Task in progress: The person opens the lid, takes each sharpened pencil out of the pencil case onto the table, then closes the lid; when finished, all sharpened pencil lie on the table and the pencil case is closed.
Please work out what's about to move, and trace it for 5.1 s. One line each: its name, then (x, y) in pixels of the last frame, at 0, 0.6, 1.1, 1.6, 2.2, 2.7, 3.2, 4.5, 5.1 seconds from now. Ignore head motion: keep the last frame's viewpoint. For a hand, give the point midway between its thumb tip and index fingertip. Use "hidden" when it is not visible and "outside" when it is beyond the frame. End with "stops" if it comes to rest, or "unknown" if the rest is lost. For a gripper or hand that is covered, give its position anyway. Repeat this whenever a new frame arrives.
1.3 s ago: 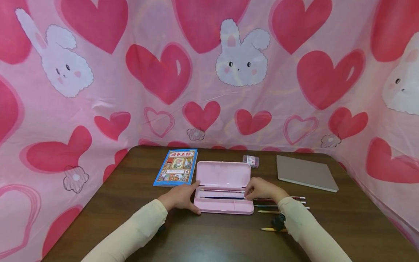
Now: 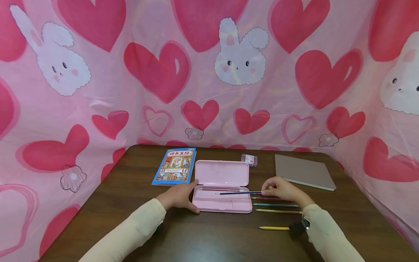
dark blue pencil: (240, 193) (262, 200) (274, 209) (277, 216) (272, 218) stops
right hand: (264, 196) (288, 204) (307, 214) (311, 221) (304, 216) (281, 201) (261, 192) (241, 195) (244, 199)

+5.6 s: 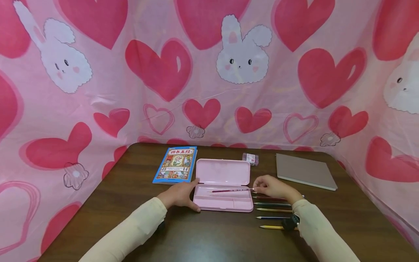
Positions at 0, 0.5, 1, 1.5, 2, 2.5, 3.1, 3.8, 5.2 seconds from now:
red striped pencil: (232, 191) (254, 192) (280, 208) (287, 227) (290, 234) stops
right hand: (255, 192) (280, 197) (307, 214) (320, 230) (323, 239) (320, 235) (291, 207) (261, 195) (248, 203)

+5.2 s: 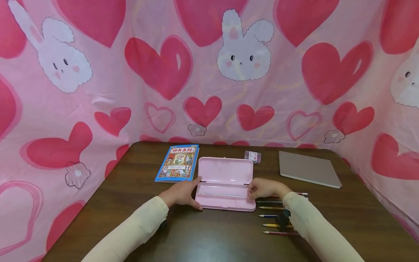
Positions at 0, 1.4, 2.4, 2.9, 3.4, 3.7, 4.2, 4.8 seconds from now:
black pencil: hidden (253, 191) (290, 226) (294, 243) (295, 243) (296, 245) (294, 250) (294, 250)
right hand: (250, 201) (281, 194) (326, 233) (330, 247) (330, 247) (330, 248) (321, 237) (294, 214)

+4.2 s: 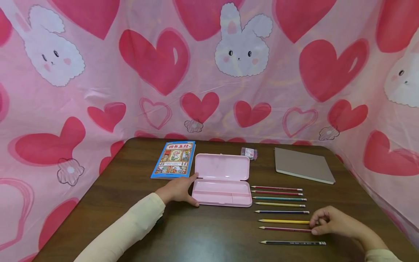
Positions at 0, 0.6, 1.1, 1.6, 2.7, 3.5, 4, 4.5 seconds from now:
pink pencil case: (222, 180) (222, 180) (222, 180) (222, 180) (222, 187) (223, 192) stops
right hand: (315, 232) (290, 210) (270, 188) (257, 171) (255, 178) (244, 195) (242, 197) (242, 199)

